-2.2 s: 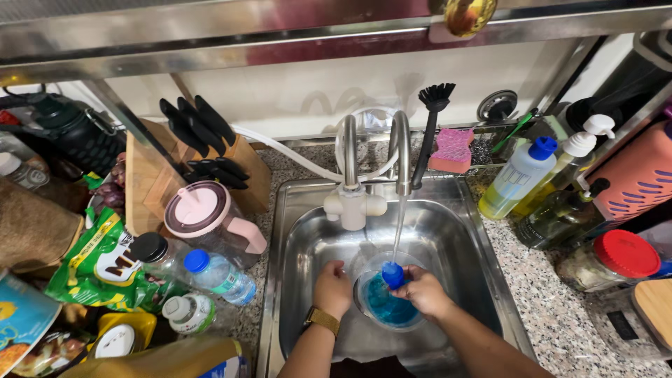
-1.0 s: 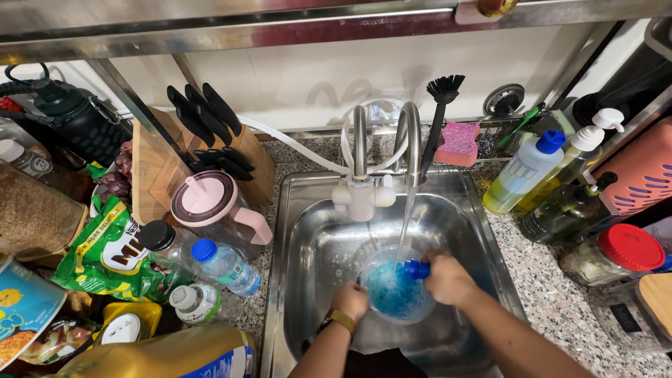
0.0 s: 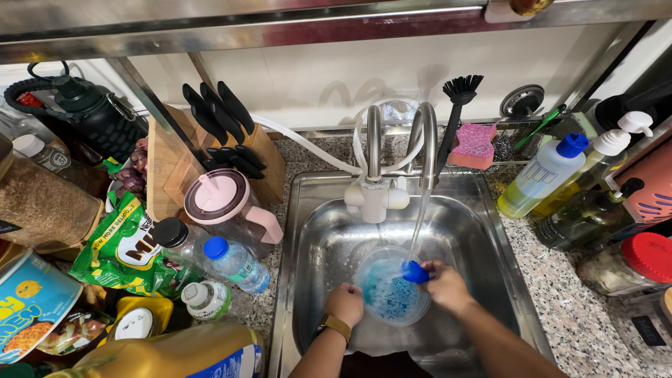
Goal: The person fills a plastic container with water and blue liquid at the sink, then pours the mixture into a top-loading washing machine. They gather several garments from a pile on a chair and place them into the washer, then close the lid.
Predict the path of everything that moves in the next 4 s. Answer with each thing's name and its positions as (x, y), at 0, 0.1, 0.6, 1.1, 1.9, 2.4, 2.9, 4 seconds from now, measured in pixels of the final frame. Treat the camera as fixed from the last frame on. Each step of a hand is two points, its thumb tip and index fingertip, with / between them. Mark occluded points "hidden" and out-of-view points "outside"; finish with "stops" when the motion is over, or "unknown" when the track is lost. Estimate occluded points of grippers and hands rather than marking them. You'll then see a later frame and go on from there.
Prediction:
blue detergent bottle cap: (415, 273) (416, 273) (418, 273) (418, 271) (419, 268) (426, 266) (429, 261) (81, 370)
left hand: (359, 289)/(355, 293) (359, 289)/(356, 294) (358, 289)/(354, 296) (358, 290)/(355, 297) (358, 291)/(356, 298) (343, 285)/(342, 284) (354, 305)/(346, 310) (362, 338)/(351, 329)
right hand: (417, 286)/(418, 268) (425, 286)/(424, 269) (427, 273)/(424, 267) (430, 267)/(421, 271) (432, 262)/(422, 267) (435, 257)/(438, 256) (445, 254)/(439, 267) outside/(60, 371)

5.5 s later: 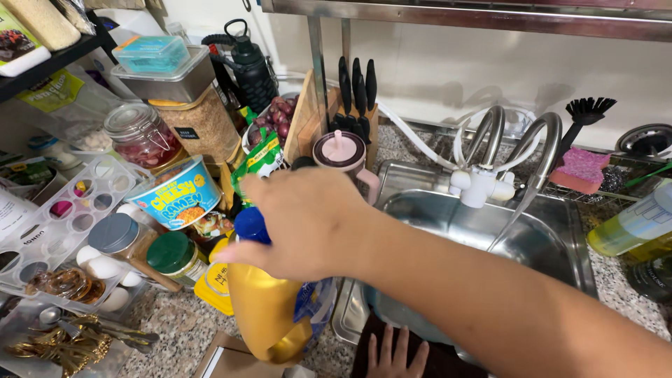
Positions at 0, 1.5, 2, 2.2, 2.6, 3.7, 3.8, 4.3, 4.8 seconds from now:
dark brown cloth: (420, 352) (368, 278) (365, 268) (364, 270) (338, 305) outside outside outside (427, 374)
left hand: (426, 356)/(423, 337) (386, 220)/(384, 195) (384, 217)/(387, 191) (382, 216)/(386, 195) (370, 288)/(367, 279) outside/(491, 365) outside outside (415, 348)/(422, 344)
right hand: (234, 262)/(258, 214) (518, 208)/(516, 180) (513, 164)/(517, 166) (510, 179)/(522, 171) (518, 287)/(514, 280) outside outside (570, 362)/(564, 359) (549, 350)/(551, 338)

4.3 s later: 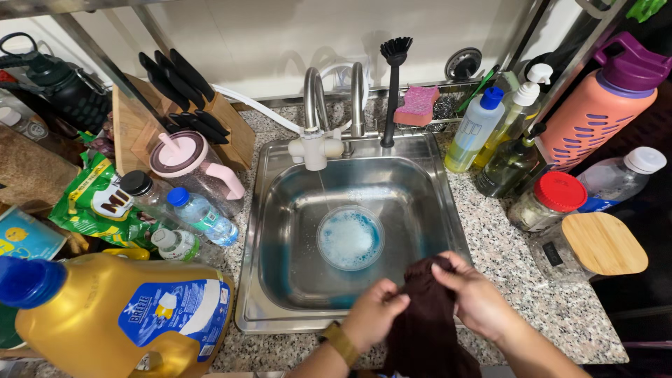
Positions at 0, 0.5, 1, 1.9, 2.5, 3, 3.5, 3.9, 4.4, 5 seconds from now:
clear round plastic container: (351, 238) (351, 238) (351, 238) (361, 241) (346, 241) (307, 338) outside hidden hidden hidden
dark brown cloth: (426, 320) (368, 322) (323, 330) (350, 326) (350, 326) (350, 326) (350, 326) (350, 326) hidden hidden
left hand: (408, 299)/(403, 304) (321, 309)/(329, 302) (272, 328)/(263, 328) (332, 246)/(329, 247) (305, 249)/(305, 255) outside outside unknown
right hand: (438, 269)/(433, 269) (428, 265)/(430, 255) (373, 359)/(366, 341) (390, 240)/(392, 243) (387, 232)/(391, 230) (365, 290)/(373, 290) outside outside unknown

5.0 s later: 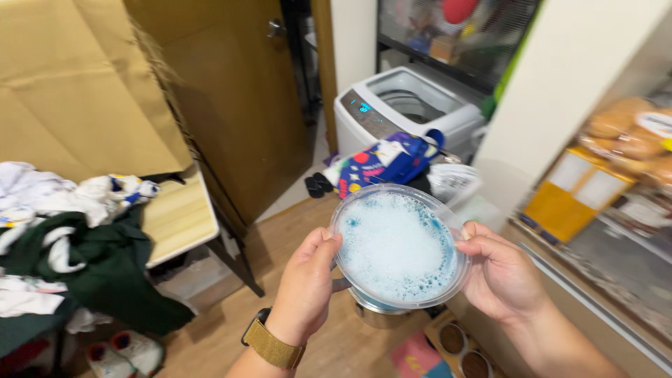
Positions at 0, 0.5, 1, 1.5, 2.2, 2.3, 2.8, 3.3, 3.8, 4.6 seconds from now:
clear round plastic container: (399, 248) (249, 153) (238, 80) (234, 41) (264, 44) (270, 45) (293, 38) (295, 40) (297, 31) (334, 43)
white washing machine lid: (412, 102) (412, 102) (412, 102) (412, 102) (412, 102) (412, 102) (368, 73) (371, 54) (368, 29) (368, 34)
left hand: (334, 239)/(341, 247) (217, 161)/(235, 157) (211, 97)/(221, 89) (223, 56)/(234, 50) (251, 56)/(261, 53) (257, 56)/(267, 54) (280, 48)/(289, 47) (281, 47)/(291, 46) (283, 39)/(294, 39) (331, 40)/(337, 42)
right hand: (465, 239)/(466, 241) (318, 151)/(319, 152) (292, 86)/(295, 87) (294, 53)/(290, 65) (336, 79)/(338, 88) (339, 89)/(339, 96) (365, 97)/(358, 101) (371, 59)/(362, 67) (372, 8)/(366, 18) (369, 5)/(362, 15)

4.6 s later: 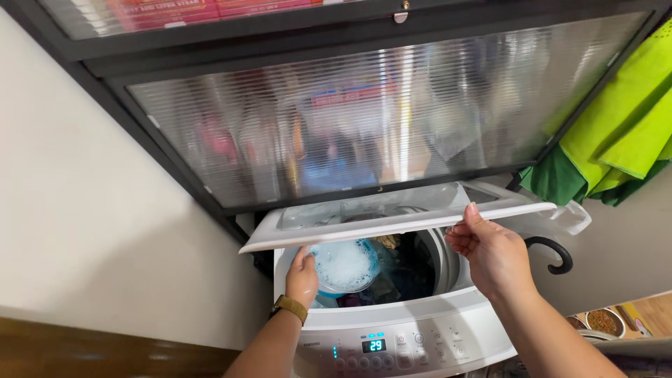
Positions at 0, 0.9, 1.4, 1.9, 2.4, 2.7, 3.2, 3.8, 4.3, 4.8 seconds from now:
clear round plastic container: (342, 265) (354, 238) (355, 241) (350, 241) (355, 224) stops
white washing machine lid: (391, 216) (390, 209) (386, 210) (388, 210) (389, 212) (388, 210) (363, 229) (368, 221) stops
left hand: (311, 256)/(310, 246) (327, 218)/(332, 200) (333, 220)/(340, 203) (348, 226)/(351, 206) (366, 242)/(374, 222) (363, 233)/(359, 217) (350, 223)/(351, 226) (338, 217)/(344, 224) (331, 217)/(343, 225) (332, 217)/(339, 221)
right hand: (475, 208)/(463, 227) (472, 207)/(458, 223) (469, 208)/(454, 226) (468, 207)/(454, 224) (471, 210)/(457, 226) (471, 209)/(457, 227) (466, 225)/(450, 243) (467, 216)/(449, 234) (461, 211)/(444, 229) (461, 211)/(445, 230)

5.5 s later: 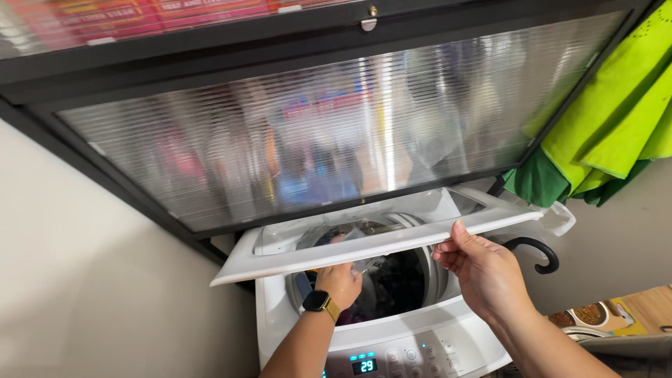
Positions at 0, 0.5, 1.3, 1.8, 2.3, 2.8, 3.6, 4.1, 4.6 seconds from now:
clear round plastic container: (349, 248) (358, 259) (356, 252) (359, 248) (361, 258) (368, 245) (363, 258) (338, 255) (332, 252)
white washing machine lid: (373, 232) (376, 232) (358, 244) (357, 240) (365, 241) (377, 235) (364, 237) (347, 244) (348, 241)
left hand: (355, 271)/(355, 244) (343, 257)/(335, 249) (336, 254)/(330, 253) (330, 256)/(322, 254) (339, 257)/(333, 250) (359, 270)/(369, 239) (348, 265)/(339, 258) (342, 260)/(336, 258) (344, 261)/(342, 259)
right hand: (461, 224)/(449, 246) (467, 228)/(454, 248) (459, 238)/(443, 258) (463, 235)/(448, 255) (466, 230)/(453, 250) (466, 226)/(452, 246) (461, 230)/(448, 252) (447, 232)/(435, 253) (451, 230)/(437, 252)

